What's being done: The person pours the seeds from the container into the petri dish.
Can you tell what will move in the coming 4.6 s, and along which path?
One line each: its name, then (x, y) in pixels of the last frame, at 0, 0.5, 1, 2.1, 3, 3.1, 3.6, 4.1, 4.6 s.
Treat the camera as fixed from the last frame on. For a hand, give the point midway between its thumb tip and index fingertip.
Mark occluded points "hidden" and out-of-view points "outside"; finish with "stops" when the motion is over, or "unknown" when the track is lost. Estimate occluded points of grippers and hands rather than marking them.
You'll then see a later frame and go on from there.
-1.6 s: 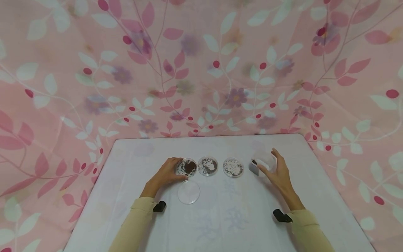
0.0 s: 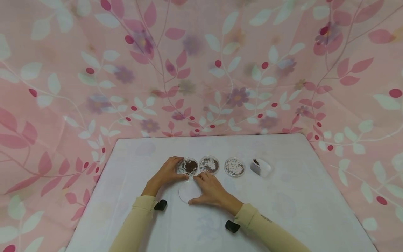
clear round petri dish lid: (190, 192) (190, 192) (191, 190) (200, 153) (192, 159) (191, 159) (188, 161) (186, 164) (186, 165)
right hand: (189, 191) (190, 193) (191, 191) (200, 154) (196, 159) (196, 159) (193, 161) (192, 161) (187, 161)

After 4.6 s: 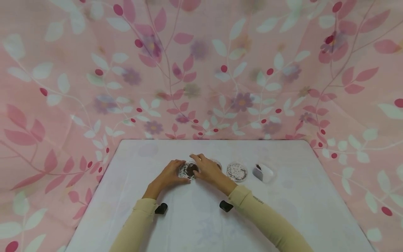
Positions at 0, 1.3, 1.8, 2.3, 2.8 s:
right hand: (190, 164) (185, 176) (185, 180) stops

